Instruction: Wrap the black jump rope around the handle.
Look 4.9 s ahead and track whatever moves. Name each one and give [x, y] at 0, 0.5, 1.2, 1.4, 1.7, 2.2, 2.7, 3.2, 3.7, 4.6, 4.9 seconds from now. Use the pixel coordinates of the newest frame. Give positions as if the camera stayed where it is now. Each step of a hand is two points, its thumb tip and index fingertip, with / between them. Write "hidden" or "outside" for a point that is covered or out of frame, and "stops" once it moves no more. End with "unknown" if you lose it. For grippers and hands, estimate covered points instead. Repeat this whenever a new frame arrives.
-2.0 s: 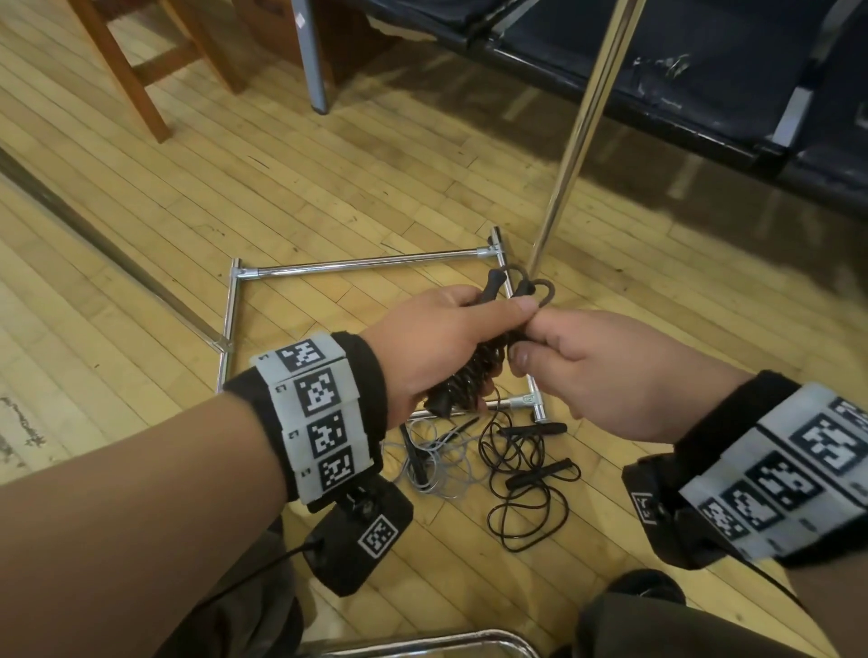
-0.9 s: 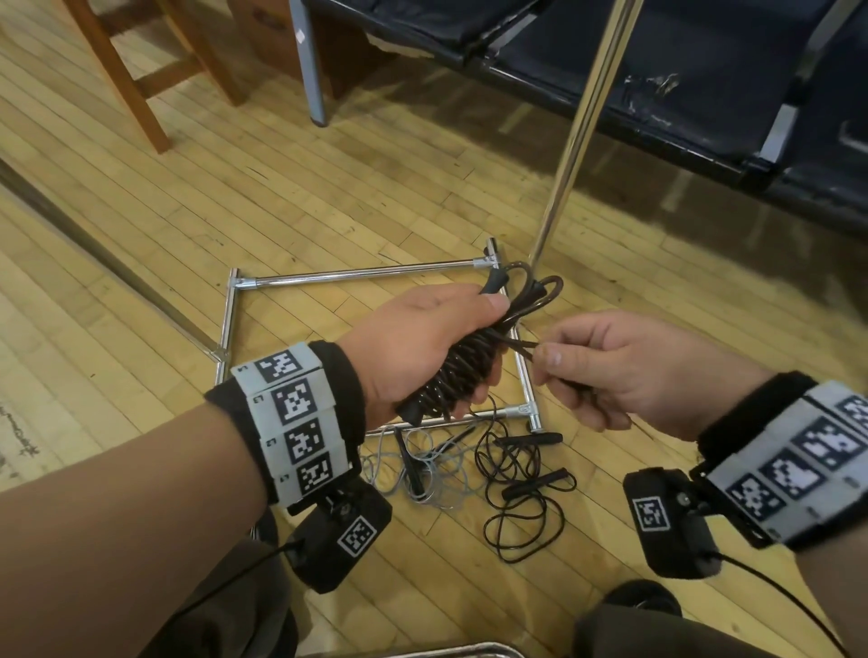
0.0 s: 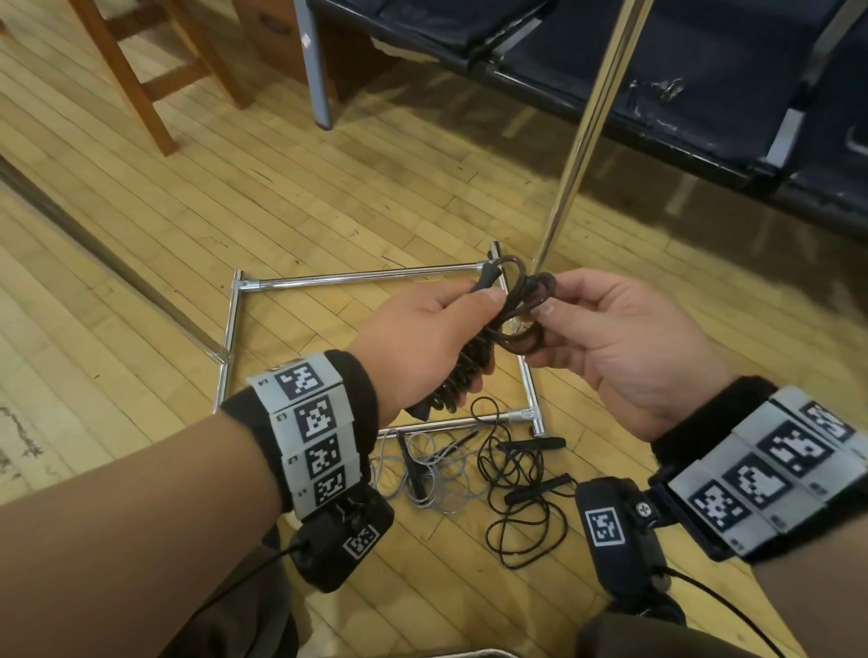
black jump rope: [477, 350] [491, 330] [511, 319] [517, 319] [510, 316] [511, 316] [506, 315] [505, 318] [502, 330] [507, 363] [521, 343]
left hand: [497, 292]/[503, 331] [489, 289]/[486, 330] [497, 294]/[481, 333] [501, 303]/[485, 341] [494, 298]/[478, 333] [497, 308]/[486, 307] [495, 303]/[486, 309] [488, 297]/[476, 321] [497, 308]/[483, 324] [514, 323]/[516, 337] [534, 356]/[505, 371]
right hand: [539, 310]/[521, 296] [545, 311]/[512, 304] [542, 309]/[526, 300] [537, 311]/[530, 294] [540, 310]/[544, 285] [543, 313]/[543, 310] [544, 311]/[543, 308] [535, 320]/[534, 314] [528, 333]/[525, 315] [518, 315]/[505, 315] [557, 288]/[547, 301]

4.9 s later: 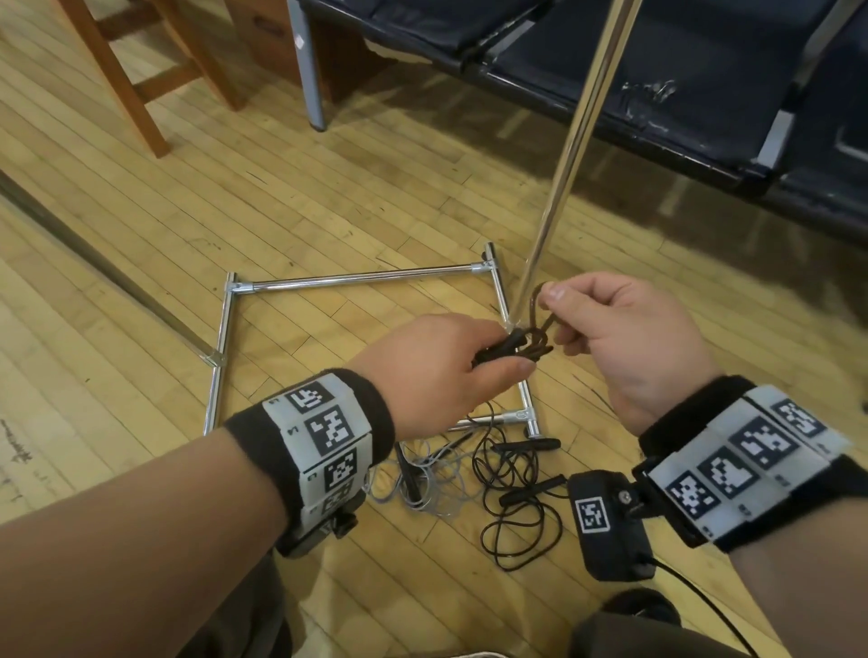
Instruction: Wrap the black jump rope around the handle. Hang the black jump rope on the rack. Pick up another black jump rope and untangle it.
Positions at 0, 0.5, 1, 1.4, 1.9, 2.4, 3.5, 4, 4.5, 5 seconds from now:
black jump rope: [513, 345] [502, 344] [517, 336] [496, 322] [457, 399] outside outside outside hidden hidden
left hand: [525, 358]/[496, 373] [516, 361]/[488, 349] [521, 371]/[504, 362] [517, 353]/[513, 330] [513, 319]/[513, 308] unknown
right hand: [548, 289]/[538, 303] [517, 291]/[497, 320] [554, 268]/[545, 285] [547, 274]/[524, 296] [509, 291]/[501, 312] unknown

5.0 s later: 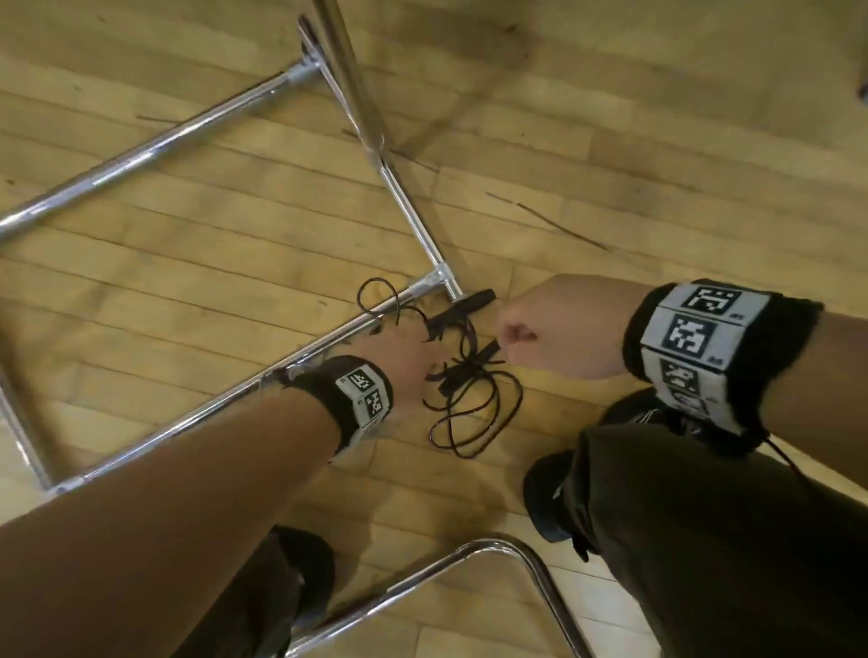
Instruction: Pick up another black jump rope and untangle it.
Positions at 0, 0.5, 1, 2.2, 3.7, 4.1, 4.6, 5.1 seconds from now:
black jump rope: [464, 377] [467, 398] hidden [300, 176] [390, 158] [199, 239] [227, 269] [69, 174]
left hand: [422, 381]/[448, 358] [455, 401]/[456, 394] unknown
right hand: [499, 341]/[509, 352] [467, 380]/[472, 363] [331, 559]/[329, 455] unknown

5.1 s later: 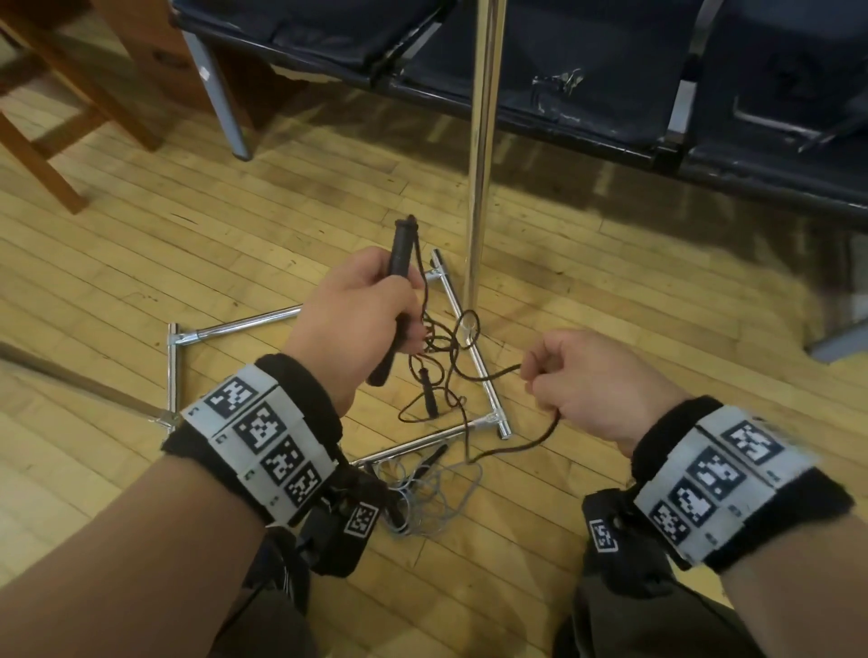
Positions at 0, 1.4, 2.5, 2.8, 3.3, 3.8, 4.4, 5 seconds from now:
black jump rope: [431, 346] [435, 288] [432, 324] [455, 356] [449, 414] [415, 297] [470, 436] [439, 283]
left hand: [414, 303]/[421, 289] [360, 221]/[353, 252] [302, 246]/[307, 268] [423, 287]/[434, 267] [483, 320]/[461, 359] [331, 231]/[328, 253] [475, 332]/[475, 344] [313, 225]/[323, 235]
right hand: [534, 383]/[517, 372] [497, 340]/[527, 390] [548, 368]/[582, 414] [501, 353]/[513, 389] [490, 353]/[491, 381] [519, 347]/[530, 383] [484, 339]/[487, 374] [535, 370]/[550, 408]

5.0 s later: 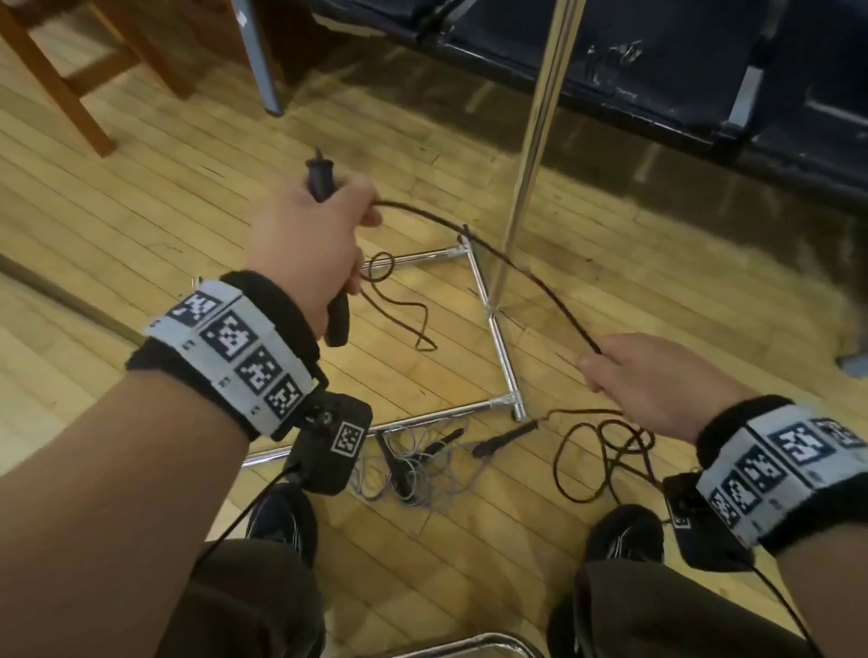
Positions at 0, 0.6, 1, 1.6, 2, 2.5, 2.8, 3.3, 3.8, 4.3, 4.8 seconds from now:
black jump rope: [488, 251] [493, 391] [472, 288] [469, 269] [461, 355] [437, 322] [469, 308] [452, 393] [422, 352] [470, 357] [437, 360]
left hand: [367, 178]/[374, 190] [509, 263]/[487, 287] [405, 229]/[414, 218] [419, 198]/[411, 228] [473, 255]/[476, 249] [412, 176]/[408, 212] [433, 224]/[439, 234] [533, 297]/[510, 315] [407, 220]/[402, 251] [498, 254]/[477, 283] [487, 257]/[483, 268]
right hand: [575, 351]/[587, 391] [534, 317]/[530, 354] [583, 327]/[589, 373] [578, 333]/[590, 379] [536, 339]/[541, 379] [560, 330]/[575, 377] [566, 335]/[577, 379] [541, 314]/[539, 357] [573, 339]/[584, 382] [543, 326]/[542, 367] [543, 322]/[542, 361]

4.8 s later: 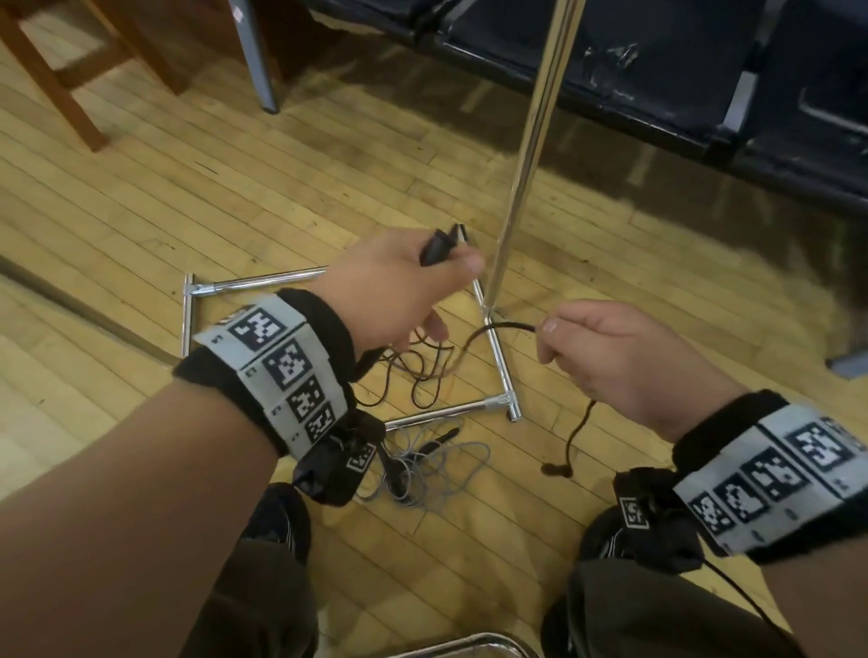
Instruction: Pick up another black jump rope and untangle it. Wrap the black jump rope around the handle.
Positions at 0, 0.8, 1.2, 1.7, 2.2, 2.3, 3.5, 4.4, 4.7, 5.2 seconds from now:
black jump rope: [434, 360] [425, 362] [464, 382] [413, 357] [446, 388] [437, 385] [441, 359] [499, 346] [518, 343] [485, 262]
left hand: [485, 256]/[481, 267] [460, 241]/[456, 263] [515, 310]/[482, 329] [451, 237]/[452, 252] [519, 292]/[487, 319] [521, 294]/[489, 320] [465, 266]/[467, 246] [505, 365]/[513, 357] [534, 373]/[527, 367] [499, 265]/[492, 277]
right hand: [541, 322]/[540, 361] [546, 324]/[557, 371] [527, 319]/[526, 361] [537, 333]/[544, 371] [530, 313]/[521, 346] [527, 319]/[522, 346] [515, 325]/[507, 344] [499, 317]/[517, 270] [529, 275]/[496, 328] [509, 298]/[501, 327]

